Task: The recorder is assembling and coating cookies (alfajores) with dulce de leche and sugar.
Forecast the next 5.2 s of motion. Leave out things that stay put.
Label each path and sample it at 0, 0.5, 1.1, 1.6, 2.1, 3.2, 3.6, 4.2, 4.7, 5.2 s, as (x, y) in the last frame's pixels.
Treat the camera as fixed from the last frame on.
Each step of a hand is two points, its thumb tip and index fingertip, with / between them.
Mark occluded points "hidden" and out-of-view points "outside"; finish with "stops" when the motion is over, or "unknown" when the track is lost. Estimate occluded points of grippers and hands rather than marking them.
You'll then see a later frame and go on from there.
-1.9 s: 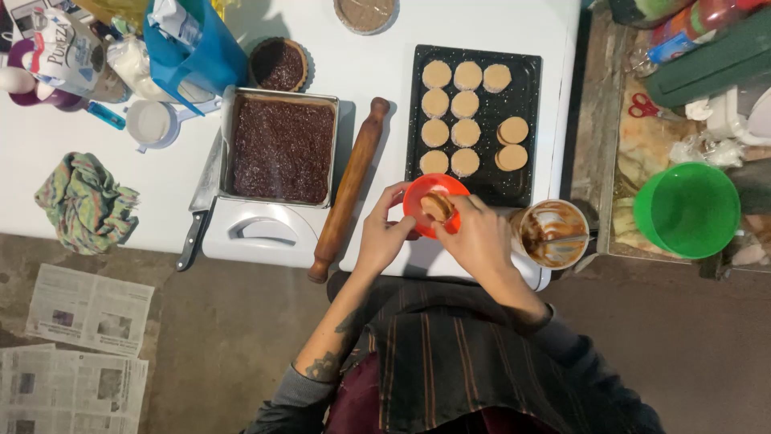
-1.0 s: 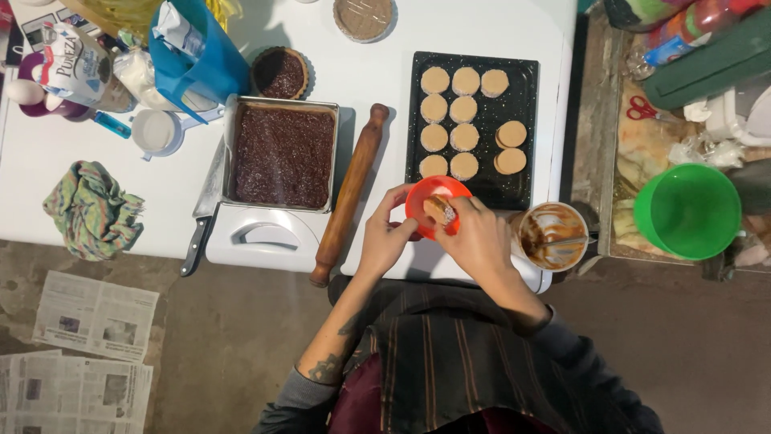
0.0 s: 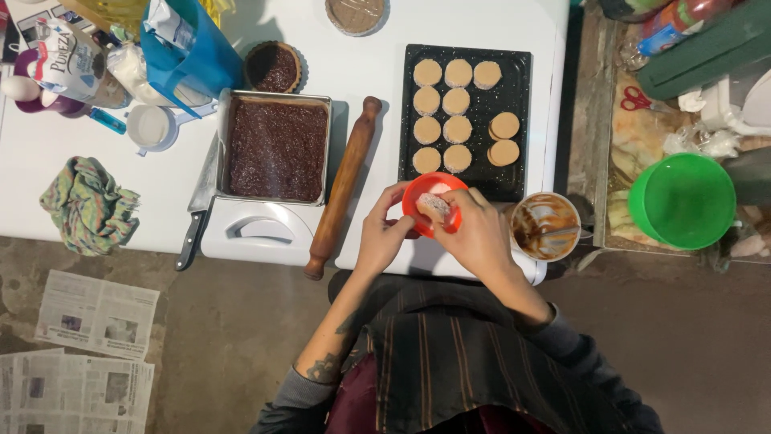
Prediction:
small red bowl: (435, 201) (436, 204) (439, 206) (441, 207) (442, 207) (449, 200) (453, 197) stops
alfajor sandwich cookie: (434, 207) (434, 210) (436, 211) (438, 213) (438, 212) (447, 205) (452, 204) (453, 197) stops
left hand: (410, 218)/(411, 184) (411, 220)/(412, 186) (413, 222)/(414, 188) (414, 222)/(416, 188) (415, 221)/(418, 187) (422, 213)/(427, 180) (427, 209)/(432, 177) stops
right hand: (433, 219)/(446, 198) (436, 223)/(447, 199) (434, 230)/(449, 206) (438, 226)/(451, 208) (437, 229)/(451, 206) (444, 222)/(460, 196) (449, 216)/(464, 199) (452, 209)/(469, 195) (447, 214)/(462, 195) (445, 213)/(459, 194)

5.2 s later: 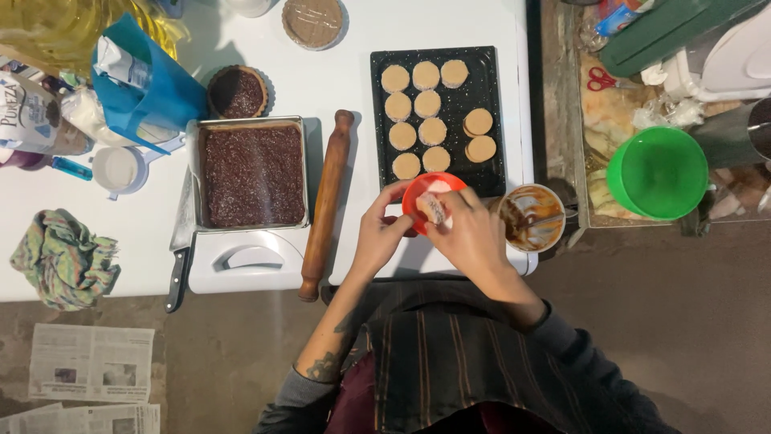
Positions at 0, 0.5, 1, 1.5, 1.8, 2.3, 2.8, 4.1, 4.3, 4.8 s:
small red bowl: (435, 203) (433, 202) (430, 203) (426, 201) (424, 195) (423, 175) (403, 186) (400, 196) (422, 221) (439, 234)
alfajor sandwich cookie: (431, 209) (429, 208) (427, 208) (421, 207) (420, 199) (461, 125) (463, 121) (455, 96) stops
left hand: (410, 217)/(410, 183) (407, 218)/(409, 183) (403, 219)/(407, 186) (398, 218)/(403, 184) (398, 208)/(401, 177) (398, 185)/(395, 159) (379, 197)/(376, 173) (376, 205)/(372, 180) (397, 225)/(400, 203) (416, 237)/(421, 215)
right hand: (429, 223)/(441, 203) (428, 224)/(442, 203) (427, 222)/(441, 203) (421, 215)/(432, 200) (419, 212)/(430, 195) (478, 126)/(479, 121) (471, 116)/(472, 114) (448, 125)/(462, 118) (430, 195)/(442, 197) (539, 287)/(541, 314)

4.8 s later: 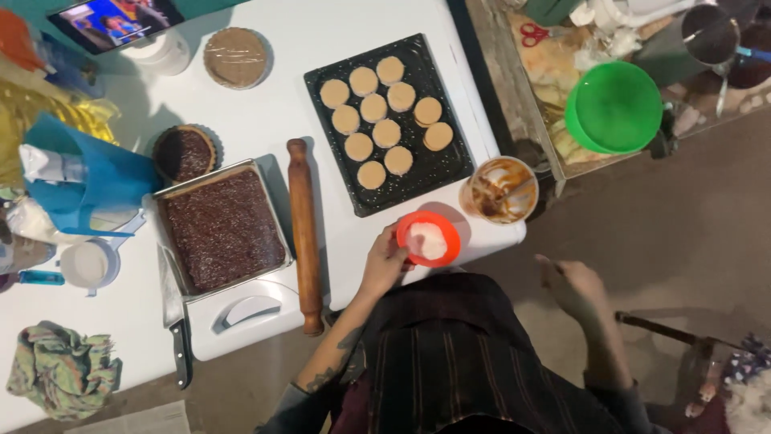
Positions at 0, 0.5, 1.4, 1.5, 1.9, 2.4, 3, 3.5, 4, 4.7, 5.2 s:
small red bowl: (428, 239) (443, 245) (450, 243) stops
dulce de leche tub: (501, 190) (501, 190) (510, 204) (511, 201) (513, 203) (511, 205) (515, 201) (514, 202) (520, 199) stops
metal spoon: (505, 197) (505, 197) (517, 194) (510, 197) (532, 196) (511, 194) (507, 191) (529, 192) (541, 184) (565, 149) (585, 152)
left hand: (406, 248)/(405, 224) (431, 250)/(411, 209) (524, 245)/(472, 178) (526, 244)/(473, 177) (524, 240)/(484, 180) (527, 241)/(486, 180) (526, 235)/(487, 180) (529, 234)/(485, 179) (527, 242)/(472, 171) (437, 108)/(442, 91) (429, 127)/(425, 119)
right hand: (538, 262)/(548, 286) (585, 255)/(588, 254) (516, 200)/(523, 195) (503, 207)/(511, 202) (529, 195)/(529, 191) (509, 191)/(506, 186) (514, 200)/(502, 198) (519, 186)/(514, 181) (568, 167)/(564, 162) (577, 171)/(565, 168) (593, 178)/(580, 169)

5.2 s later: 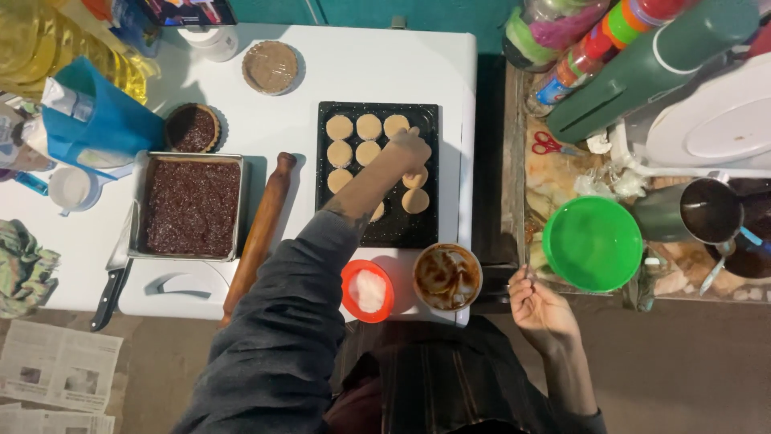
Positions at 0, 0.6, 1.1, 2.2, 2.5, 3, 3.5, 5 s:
alfajor sandwich cookie: (414, 177) (414, 173) (410, 178) (293, 247) (214, 262) (191, 268) (79, 314) outside
metal spoon: (528, 251) (521, 246) (520, 240) (437, 236) (378, 257) (359, 267) (333, 273) (302, 310)
left hand: (408, 177)/(407, 168) (405, 177)/(418, 159) (405, 191)/(415, 172) (348, 246)/(342, 225) (319, 259)/(313, 234) (296, 262)/(299, 243) (297, 290)/(273, 253) (255, 300)/(206, 283)
right hand: (534, 278)/(525, 265) (531, 275)/(521, 263) (530, 275)/(522, 263) (450, 261)/(441, 262) (393, 281)/(387, 272) (371, 294)/(367, 285) (347, 307)/(350, 285) (332, 329)/(328, 324)

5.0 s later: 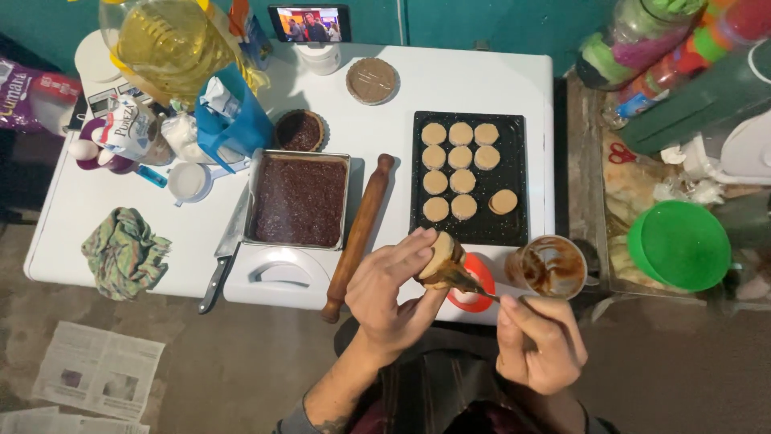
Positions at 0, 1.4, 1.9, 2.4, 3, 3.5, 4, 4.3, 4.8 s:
alfajor sandwich cookie: (440, 259) (433, 267) (428, 267) (439, 264) (443, 270) (437, 270) (444, 273) (440, 279) (436, 274)
metal spoon: (475, 288) (482, 274) (483, 278) (463, 302) (473, 288) (471, 294) (473, 301) (479, 278) (469, 289)
left hand: (449, 272)/(424, 249) (445, 281)/(423, 257) (441, 278)/(423, 253) (445, 276)/(429, 258) (460, 283)/(443, 254) (453, 284)/(423, 247) (459, 288)/(424, 263) (456, 290)/(420, 265) (454, 286)/(441, 251)
right hand: (504, 306)/(510, 299) (499, 305)/(502, 291) (504, 308)/(512, 294) (496, 323)/(507, 319) (496, 315)/(497, 299) (500, 324)/(493, 307) (502, 323)/(511, 312) (507, 312)/(505, 297) (501, 316)/(499, 297)

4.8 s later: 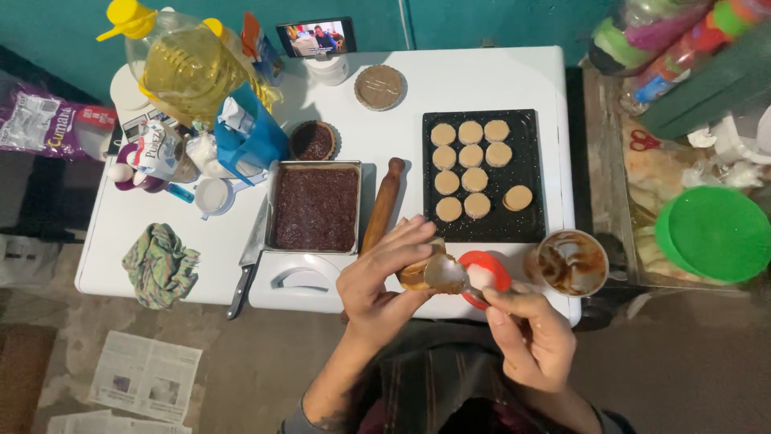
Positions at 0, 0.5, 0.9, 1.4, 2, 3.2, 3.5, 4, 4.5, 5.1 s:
alfajor sandwich cookie: (422, 266) (415, 267) (418, 269) (415, 266) (412, 274) (409, 249) (422, 269) (417, 259) (423, 262) (419, 272)
metal spoon: (463, 283) (466, 278) (463, 291) (461, 302) (463, 278) (491, 247) (471, 274) (457, 299) (459, 293) (478, 274)
left hand: (442, 279)/(424, 244) (430, 280)/(411, 257) (431, 284)/(409, 255) (422, 279)/(401, 254) (439, 283)/(402, 259) (410, 261)/(401, 231) (441, 284)/(408, 259) (440, 273)/(397, 252) (443, 280)/(405, 257) (439, 287)/(402, 262)
right hand: (495, 309)/(493, 290) (494, 309)/(497, 294) (497, 315)/(496, 298) (498, 326)/(493, 312) (495, 308)/(493, 290) (519, 279)/(505, 269) (502, 305)/(503, 283) (488, 316)/(487, 303) (495, 309)/(494, 298) (514, 300)/(504, 283)

